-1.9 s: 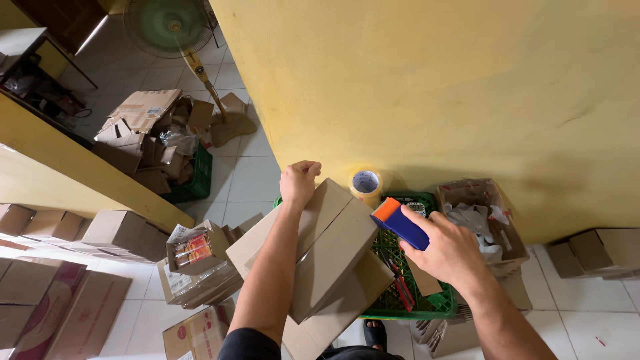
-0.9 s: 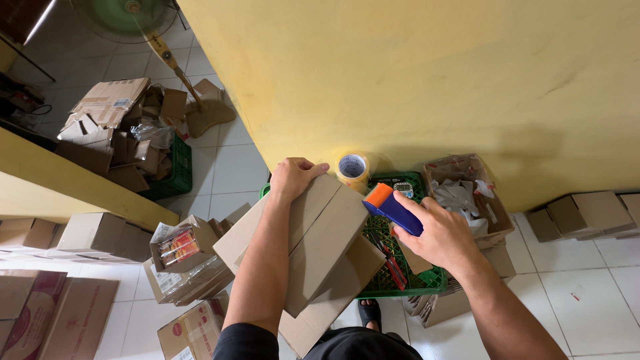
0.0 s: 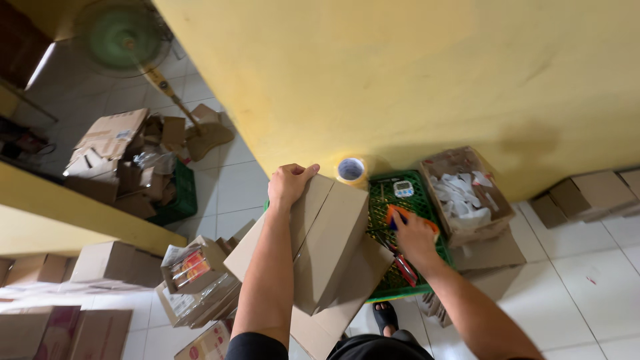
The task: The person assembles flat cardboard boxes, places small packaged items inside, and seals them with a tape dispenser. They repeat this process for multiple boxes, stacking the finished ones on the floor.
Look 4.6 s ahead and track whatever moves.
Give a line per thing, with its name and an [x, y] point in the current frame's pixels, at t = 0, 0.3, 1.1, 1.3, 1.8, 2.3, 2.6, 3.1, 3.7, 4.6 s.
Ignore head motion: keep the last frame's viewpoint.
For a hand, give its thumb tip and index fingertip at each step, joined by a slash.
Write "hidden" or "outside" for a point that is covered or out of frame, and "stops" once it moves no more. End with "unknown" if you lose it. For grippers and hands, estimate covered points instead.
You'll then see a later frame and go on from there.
brown cardboard box: [325, 240] [316, 233] [277, 201] [271, 228] [280, 233] [321, 212] [285, 206] outside outside outside
orange and blue tape dispenser: [408, 222] [393, 230] [415, 226] stops
left hand: [316, 169]/[305, 177] [302, 161]/[289, 171] [255, 195]/[247, 202] [262, 238]/[254, 246] [280, 283]/[258, 261] [289, 269]/[288, 264] [269, 281]/[261, 277] outside outside outside
right hand: [398, 233]/[393, 212] [388, 226]/[391, 213] [311, 174]/[318, 179] [303, 214]/[309, 215] [335, 246]/[338, 230] [341, 255]/[348, 214] [356, 216]/[366, 202] outside/[208, 349] outside outside

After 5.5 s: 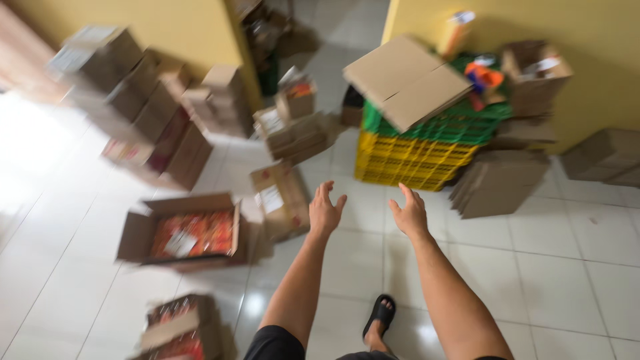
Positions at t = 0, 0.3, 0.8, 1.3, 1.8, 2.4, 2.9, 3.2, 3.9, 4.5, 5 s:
brown cardboard box: [406, 82] [406, 82] [406, 82] [398, 55] outside [451, 6] [470, 4] [472, 13] [456, 31] [451, 22] [441, 17]
left hand: [345, 197]/[332, 183] [379, 170]/[368, 160] [370, 138]/[361, 135] [361, 128]/[356, 132] [356, 78]/[355, 83] [393, 8]/outside [399, 24]/[402, 4] [438, 46]/[424, 33] [419, 40]/[386, 21] [399, 23]/[396, 28] [413, 19]/[407, 26]
right hand: [390, 201]/[401, 184] [435, 174]/[443, 159] [393, 151]/[398, 130] [384, 140]/[383, 118] [447, 38]/[444, 18] [467, 40]/[459, 32] [486, 35]/[488, 11] [460, 41]/[450, 42] [480, 43]/[464, 54] [431, 47]/[424, 35] [414, 27]/[410, 34]

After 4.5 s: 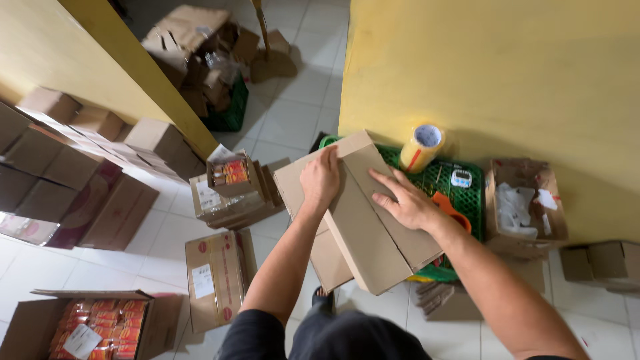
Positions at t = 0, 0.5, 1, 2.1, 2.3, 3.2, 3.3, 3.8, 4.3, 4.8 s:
brown cardboard box: [378, 218] [370, 221] [378, 229] [381, 222] [380, 221] [374, 216] [373, 218] [377, 218] [377, 209] [383, 198]
orange and blue tape dispenser: [450, 212] [450, 212] [450, 212] [384, 187] [387, 189] [369, 185] [368, 184] [380, 182] [477, 288] [476, 284]
left hand: [337, 151]/[337, 151] [348, 163]/[344, 161] [355, 169]/[346, 167] [340, 157]/[332, 161] [340, 149]/[340, 160] [325, 142]/[322, 149] [330, 151]/[328, 158] [350, 155]/[339, 168] [349, 152]/[337, 162] [425, 269]/[461, 231]
right hand: [375, 196]/[373, 170] [361, 155]/[358, 157] [425, 149]/[423, 138] [375, 204]/[384, 164] [385, 206]/[393, 166] [377, 204]/[375, 165] [376, 202]/[373, 166] [381, 203]/[382, 165] [479, 313]/[476, 269] [482, 312]/[482, 271]

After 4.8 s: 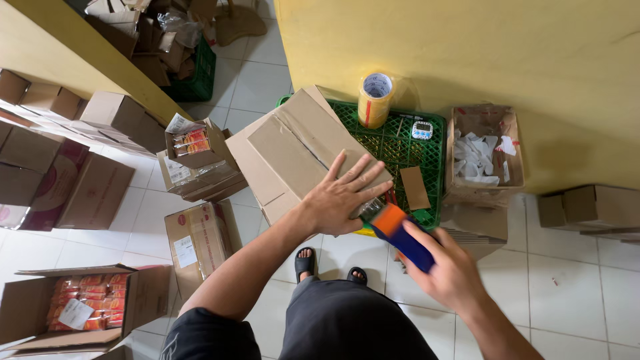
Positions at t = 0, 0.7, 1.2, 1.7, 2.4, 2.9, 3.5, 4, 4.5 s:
brown cardboard box: [312, 155] [311, 153] [318, 170] [320, 161] [298, 160] [294, 158] [318, 170] stops
orange and blue tape dispenser: [400, 235] [437, 209] [381, 200] [415, 184] [383, 88] [374, 149] [400, 142] [395, 143] [389, 167]
left hand: [360, 224]/[394, 183] [382, 198]/[382, 161] [317, 179]/[323, 147] [267, 145]/[242, 104] [257, 223]/[228, 179] [357, 117]/[368, 132] [320, 80]/[319, 90] [342, 106]/[323, 103] [339, 99]/[321, 94]
right hand: [410, 261]/[409, 221] [429, 220]/[430, 185] [377, 215]/[372, 188] [401, 197]/[413, 175] [382, 103]/[389, 83] [366, 167]/[398, 127] [401, 167]/[405, 129] [400, 169]/[403, 132] [386, 180]/[394, 158]

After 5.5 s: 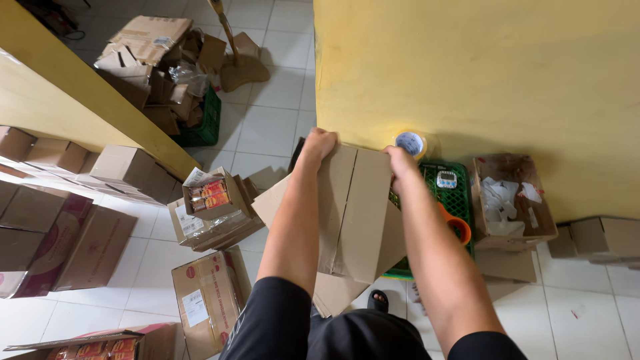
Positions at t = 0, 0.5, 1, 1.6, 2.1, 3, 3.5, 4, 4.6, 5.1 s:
brown cardboard box: [348, 210] [343, 200] [350, 204] [353, 198] [353, 198] [353, 200] [361, 203] [340, 189] [343, 187] [347, 198]
orange and blue tape dispenser: [455, 227] [455, 227] [455, 227] [477, 209] [446, 200] [436, 192] [435, 205] [448, 223] [443, 234] [443, 234]
left hand: [332, 136]/[324, 133] [339, 126]/[339, 125] [321, 238]/[300, 240] [381, 238]/[368, 223] [410, 161]/[415, 166] [365, 127]/[351, 132] [382, 138]/[375, 139] [339, 119]/[328, 123] [330, 125]/[319, 126] [323, 127]/[322, 126]
right hand: [386, 151]/[383, 153] [330, 277]/[325, 246] [419, 171]/[406, 159] [476, 220]/[492, 202] [435, 213]/[466, 184] [436, 211]/[438, 176] [437, 230]/[434, 193] [445, 243]/[436, 215] [368, 129]/[375, 130] [379, 133]/[375, 136]

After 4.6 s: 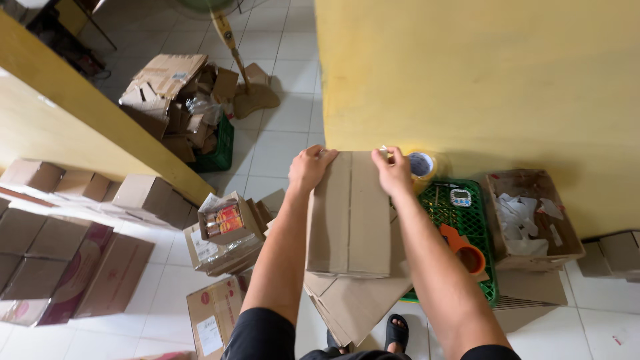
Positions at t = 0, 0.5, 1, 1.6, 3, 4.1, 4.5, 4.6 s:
brown cardboard box: [350, 213] [355, 223] [354, 217] [292, 315] outside hidden hidden hidden
left hand: [335, 152]/[325, 153] [329, 153]/[329, 151] [334, 137]/[321, 123] [243, 342]/[197, 301] outside outside [332, 332]/[299, 308] [334, 313]/[304, 296]
right hand: [373, 154]/[380, 154] [386, 156]/[381, 160] [342, 329]/[335, 283] [401, 304]/[371, 282] outside outside [405, 345]/[408, 336] [391, 316]/[393, 311]

